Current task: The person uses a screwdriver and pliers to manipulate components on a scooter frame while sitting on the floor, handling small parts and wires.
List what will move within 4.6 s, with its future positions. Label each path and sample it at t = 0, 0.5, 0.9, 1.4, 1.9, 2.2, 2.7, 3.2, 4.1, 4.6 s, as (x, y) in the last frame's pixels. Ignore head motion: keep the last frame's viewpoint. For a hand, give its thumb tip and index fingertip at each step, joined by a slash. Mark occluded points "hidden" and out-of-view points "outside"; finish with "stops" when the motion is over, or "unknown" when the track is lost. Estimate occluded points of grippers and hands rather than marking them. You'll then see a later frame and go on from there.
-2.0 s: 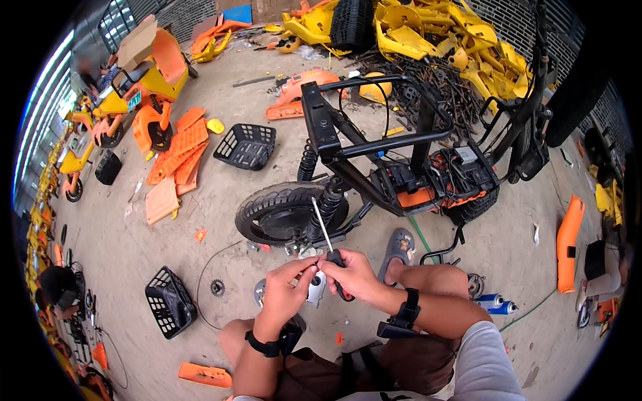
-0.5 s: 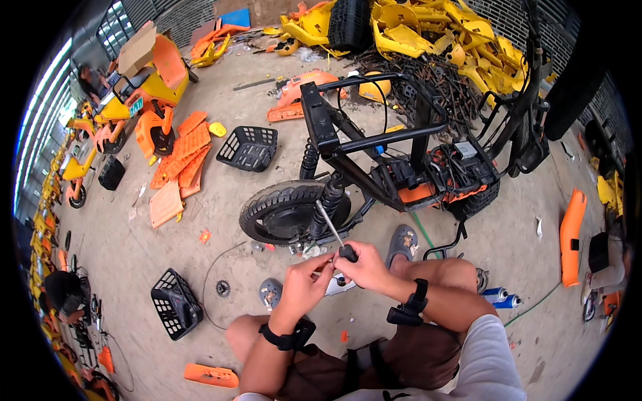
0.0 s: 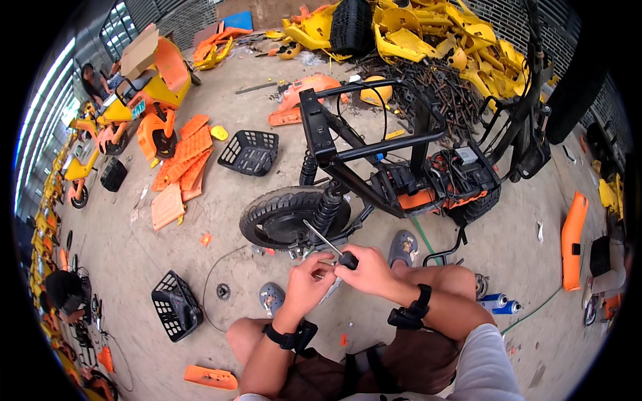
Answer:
screwdriver with black and red handle: (339, 253) (341, 254) (321, 270) (335, 264) (333, 257) (326, 267) (333, 257) (337, 254) stops
white and black light module with wires: (331, 286) (343, 290) (323, 294) (339, 294) (321, 280) (319, 274) (314, 268) (336, 293) (312, 275) (288, 287)
left hand: (334, 271)/(332, 263) (337, 271)/(334, 264) (319, 282)/(316, 276) (328, 277)/(327, 268) (304, 259)/(305, 252) (300, 253)/(300, 244) (301, 263)/(299, 251) (317, 272)/(318, 267) (296, 261)/(303, 261) (274, 253)/(283, 252)
right hand: (337, 268)/(342, 261) (339, 268)/(345, 259) (323, 281)/(327, 272) (332, 278)/(336, 270) (323, 269)/(323, 260) (318, 279)/(316, 275) (322, 268)/(324, 269) stops

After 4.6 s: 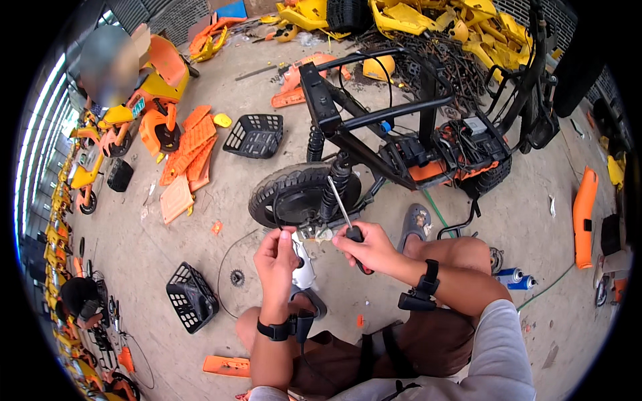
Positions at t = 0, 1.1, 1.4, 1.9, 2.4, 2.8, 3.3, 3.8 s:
screwdriver with black and red handle: (350, 227) (266, 256) (277, 242) (300, 224) (341, 237) (367, 214) (362, 261) (344, 237)
white and black light module with wires: (302, 267) (270, 282) (273, 273) (291, 266) (317, 253) (325, 250) (346, 267) hidden
left hand: (286, 231)/(295, 230) (243, 239)/(247, 234) (250, 225)/(234, 218) (285, 236)/(263, 212) (321, 262)/(315, 236) (316, 266)/(320, 244) (343, 273)/(342, 235) (331, 254)/(334, 232)
right hand: (337, 241)/(338, 242) (264, 272)/(266, 266) (274, 249)/(279, 247) (288, 226)/(288, 234) (324, 233)/(329, 243) (351, 209)/(356, 221) (351, 264)/(350, 263) (337, 249)/(339, 240)

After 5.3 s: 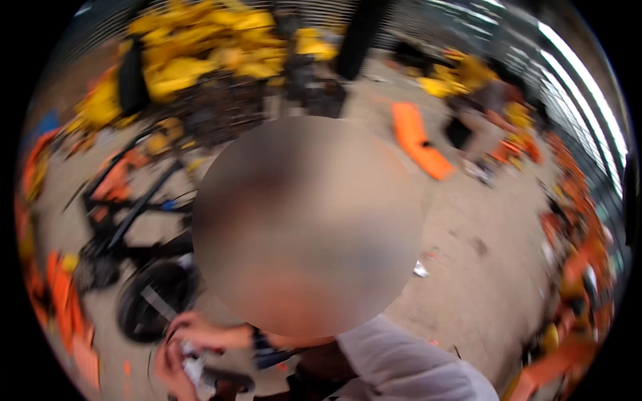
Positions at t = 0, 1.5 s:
screwdriver with black and red handle: (173, 319) (231, 298)
white and black light module with wires: (193, 367) (198, 337)
left hand: (174, 345)/(171, 335) (174, 317)/(181, 317)
right hand: (178, 329)/(179, 330) (222, 306)/(226, 311)

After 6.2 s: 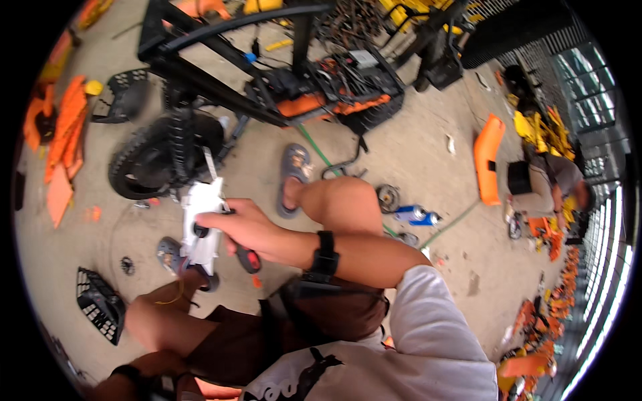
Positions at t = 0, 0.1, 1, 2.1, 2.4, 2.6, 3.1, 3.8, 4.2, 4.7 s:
screwdriver with black and red handle: (227, 209) (223, 210) (253, 189) (229, 215) (234, 202) (245, 179) (269, 143) (243, 202) (238, 217) (215, 231)
white and black light module with wires: (203, 225) (200, 225) (169, 194) (165, 196) (167, 168) (190, 149) (190, 129) (172, 171) (170, 188) (157, 195)
right hand: (200, 218)/(202, 224) (197, 219)/(200, 227) (241, 206)/(223, 180) (239, 228)/(225, 211) (242, 211)/(229, 197) (251, 199)/(247, 181) (273, 150)/(262, 136) (245, 208)/(236, 196) (247, 228)/(234, 210) (225, 243)/(213, 231)

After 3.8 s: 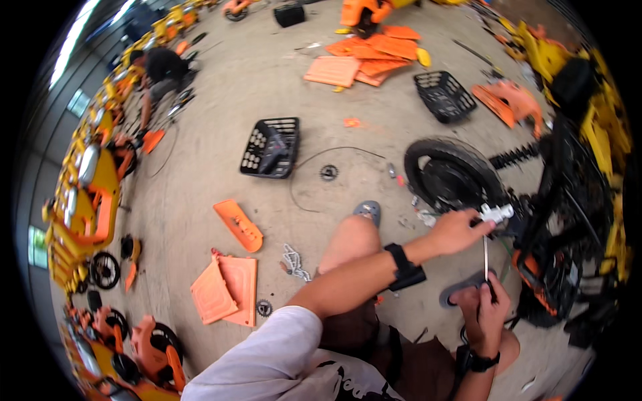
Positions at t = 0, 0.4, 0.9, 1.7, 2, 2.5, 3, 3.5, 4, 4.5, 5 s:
screwdriver with black and red handle: (487, 281) (477, 283) (469, 275) (445, 223) (452, 236) (486, 268) (493, 268) (521, 286) (514, 293) (490, 288) (489, 291)
white and black light module with wires: (485, 217) (474, 221) (468, 213) (415, 161) (432, 172) (486, 209) (496, 209) (534, 230) (527, 244) (498, 228) (492, 232)
left hand: (490, 225)/(477, 224) (476, 228)/(460, 230) (467, 216)/(455, 225) (421, 151)/(418, 151) (436, 175)/(430, 188) (487, 208)/(474, 226) (499, 209)/(485, 217) (530, 244)/(516, 241) (523, 250)/(504, 255) (505, 235)/(484, 239) (496, 242)/(479, 242)
right hand: (485, 285)/(485, 273) (472, 293)/(480, 278) (467, 287)/(464, 272) (443, 229)/(430, 228) (445, 241)/(441, 233) (487, 273)/(485, 259) (492, 273)/(490, 259) (520, 291)/(519, 284) (515, 299)/(511, 288) (490, 291)/(488, 280) (488, 296)/(487, 287)

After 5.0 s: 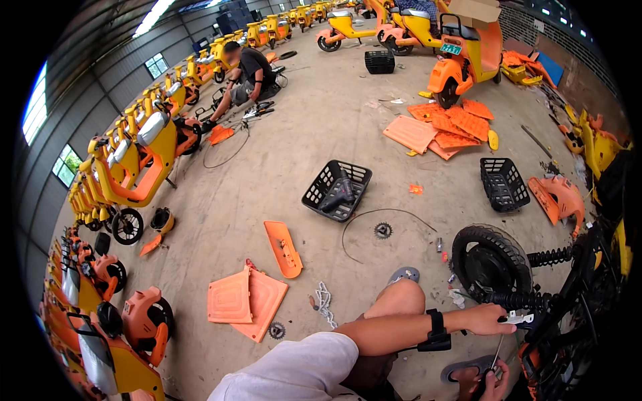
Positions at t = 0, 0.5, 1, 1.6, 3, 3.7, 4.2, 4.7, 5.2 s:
screwdriver with black and red handle: (494, 369) (494, 369) (496, 364) (485, 355) (502, 331) (505, 333) (504, 355) (501, 352) (501, 344)
white and black light module with wires: (512, 319) (511, 317) (506, 311) (497, 303) (474, 273) (474, 274) (484, 274) (483, 281) (480, 252)
left hand: (512, 328)/(498, 325) (513, 327)/(500, 324) (510, 321)/(499, 319) (498, 311)/(478, 314) (492, 257)/(474, 273) (494, 261)/(476, 273) (499, 264)/(488, 272) (499, 268)/(484, 280) (490, 242)/(485, 250)
right hand: (491, 373)/(493, 365) (495, 379)/(495, 367) (500, 375)/(491, 374) (486, 368)/(489, 362) (511, 334)/(514, 332) (508, 337)/(515, 337) (499, 356)/(510, 357) (505, 350)/(510, 353) (506, 341)/(506, 344)

